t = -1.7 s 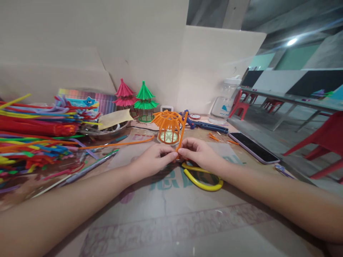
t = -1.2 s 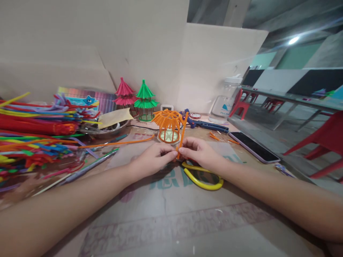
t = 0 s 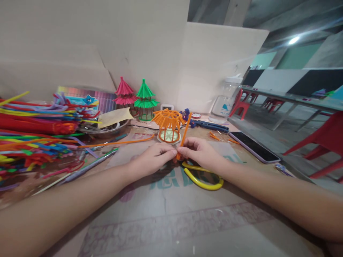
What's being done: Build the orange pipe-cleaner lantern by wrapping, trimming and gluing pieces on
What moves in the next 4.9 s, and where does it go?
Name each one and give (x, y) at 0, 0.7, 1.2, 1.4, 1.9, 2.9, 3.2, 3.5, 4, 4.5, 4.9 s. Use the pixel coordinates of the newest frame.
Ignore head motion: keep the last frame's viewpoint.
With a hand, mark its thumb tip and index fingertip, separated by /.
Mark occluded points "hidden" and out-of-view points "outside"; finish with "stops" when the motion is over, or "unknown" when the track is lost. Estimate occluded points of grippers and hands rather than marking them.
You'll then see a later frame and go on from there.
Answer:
yellow and red handled scissors: (194, 170) (194, 170) (193, 163) (204, 152) (218, 143) (212, 149) (212, 149) (211, 149) (212, 149) (201, 157) (192, 167)
long orange pipe cleaner: (185, 133) (184, 129) (184, 129) (181, 127) (173, 123) (178, 127) (178, 127) (178, 127) (177, 126) (180, 144) (180, 144)
short orange pipe cleaner piece: (177, 149) (178, 149) (177, 148) (176, 147) (172, 142) (174, 146) (174, 146) (174, 146) (174, 145) (172, 140) (171, 143)
left hand: (179, 153)/(176, 165) (181, 153)/(178, 162) (180, 154)/(180, 160) (178, 152)/(176, 160) (175, 147)/(171, 158) (177, 152)/(178, 159) (177, 152)/(179, 158) (177, 152)/(180, 158) (178, 150)/(178, 158) (175, 146)/(174, 151) (174, 146)/(171, 148)
right hand: (176, 150)/(181, 153) (189, 160)/(189, 155) (194, 166)/(184, 158) (200, 159)/(188, 153) (213, 152)/(207, 148) (205, 159)/(199, 152) (204, 159)/(198, 152) (204, 160)/(198, 152) (202, 158)/(201, 154) (194, 167)/(192, 157) (190, 167)/(184, 160)

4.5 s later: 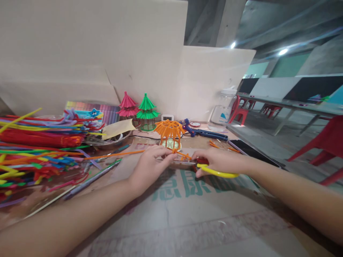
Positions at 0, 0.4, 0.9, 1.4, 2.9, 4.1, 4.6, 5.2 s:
yellow and red handled scissors: (203, 166) (194, 177) stops
long orange pipe cleaner: (182, 154) (182, 154) (183, 154) (188, 145) (181, 148) stops
short orange pipe cleaner piece: (174, 151) (173, 153) (175, 151) (177, 154) hidden (180, 165) stops
left hand: (177, 156)/(176, 161) (175, 156)/(173, 158) (177, 154)/(175, 160) (178, 158)/(178, 164) (183, 165)/(181, 175) (184, 172)/(184, 175) stops
right hand: (196, 177)/(194, 166) (192, 177)/(186, 170) (185, 157)/(187, 157) (181, 157)/(183, 158) (178, 162)/(182, 162) stops

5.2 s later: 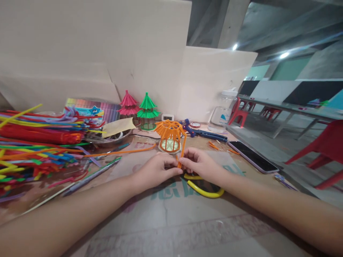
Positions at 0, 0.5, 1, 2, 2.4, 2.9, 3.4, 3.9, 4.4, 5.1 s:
yellow and red handled scissors: (193, 178) (193, 178) (193, 178) (193, 178) (193, 178) (193, 178) (192, 177) (212, 156) (221, 161) (218, 165)
long orange pipe cleaner: (183, 150) (183, 149) (184, 149) (185, 150) (186, 149) (185, 148) (183, 148) (182, 145) (178, 144) (183, 146)
short orange pipe cleaner piece: (179, 165) (179, 165) (179, 165) (180, 165) (181, 161) (179, 160) (178, 161) (178, 158) (176, 157) (178, 160)
left hand: (183, 172)/(182, 176) (183, 172)/(182, 175) (183, 171)/(182, 175) (184, 171)/(182, 175) (182, 162)/(179, 174) (182, 165)/(178, 174) (182, 164)/(179, 173) (180, 163)/(176, 172) (179, 161)/(175, 171) (179, 166)/(181, 171)
right hand: (177, 160)/(181, 163) (178, 161)/(182, 163) (178, 160)/(181, 162) (177, 160)/(182, 162) (178, 159)/(182, 162) (179, 159)/(182, 160) (202, 180)/(183, 168) (206, 167)/(200, 159) (216, 172)/(210, 163) (214, 177)/(206, 169)

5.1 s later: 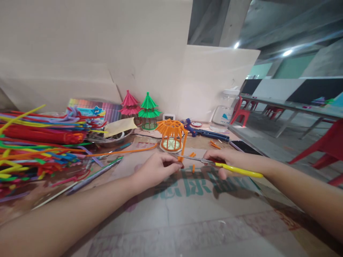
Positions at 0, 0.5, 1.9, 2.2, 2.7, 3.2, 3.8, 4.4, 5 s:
yellow and red handled scissors: (220, 165) (220, 165) (197, 179) stops
long orange pipe cleaner: (184, 146) (184, 147) (177, 159) (177, 159) (183, 153) (188, 146) (181, 148) stops
short orange pipe cleaner piece: (180, 159) (180, 159) (174, 152) (174, 148) (174, 150) (175, 151) (177, 154) (179, 157) (178, 153)
left hand: (181, 165)/(182, 171) (182, 165)/(183, 172) (176, 155)/(174, 161) (175, 151)/(174, 161) (174, 151)/(174, 159) (176, 154)/(176, 161) (180, 159)/(181, 168) stops
right hand: (215, 177)/(208, 168) (214, 177)/(210, 169) (200, 184)/(184, 168) (194, 169)/(188, 170) (179, 164)/(175, 165) (188, 152)/(185, 151) (177, 153)/(178, 155) (178, 151)/(181, 154) (176, 155)/(179, 158)

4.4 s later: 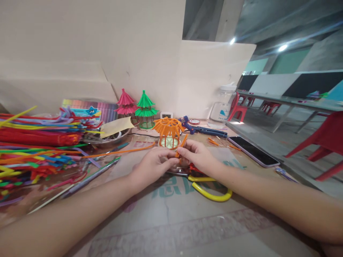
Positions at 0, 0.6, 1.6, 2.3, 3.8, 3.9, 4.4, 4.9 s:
left hand: (179, 160)/(181, 164) (178, 158)/(179, 164) (178, 159)/(177, 166) (178, 161)/(175, 168) (177, 158)/(175, 169) (177, 158)/(174, 170) (178, 161)/(176, 170) (180, 164)/(178, 170)

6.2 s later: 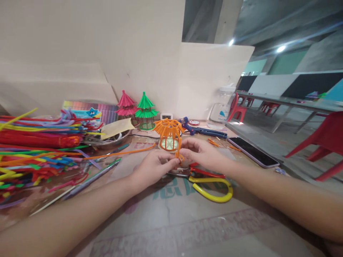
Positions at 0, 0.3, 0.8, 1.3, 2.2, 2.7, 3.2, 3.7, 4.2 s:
yellow and red handled scissors: (198, 179) (198, 179) (204, 177) (225, 152) (218, 161) (218, 161) (218, 162) (219, 161) (210, 168)
long orange pipe cleaner: (179, 148) (178, 148) (175, 144) (171, 142) (180, 147) (180, 148) (180, 147) (181, 149) hidden
short orange pipe cleaner piece: (177, 155) (176, 154) (173, 152) (170, 148) (178, 157) (178, 157) (178, 157) (178, 157) (173, 148)
left hand: (180, 160)/(179, 170) (181, 159)/(179, 169) (178, 156)/(176, 165) (176, 152)/(173, 163) (180, 162)/(181, 169) (180, 162)/(182, 169) (181, 162)/(182, 169) (181, 163)/(179, 172) (176, 153)/(172, 162)
right hand: (180, 153)/(180, 155) (202, 185)/(190, 171) (205, 178)/(195, 173) (224, 164)/(214, 157) (216, 171)/(209, 165) (214, 173)/(208, 166) (214, 169)/(209, 166) (213, 168)/(209, 168) (206, 181)/(202, 170)

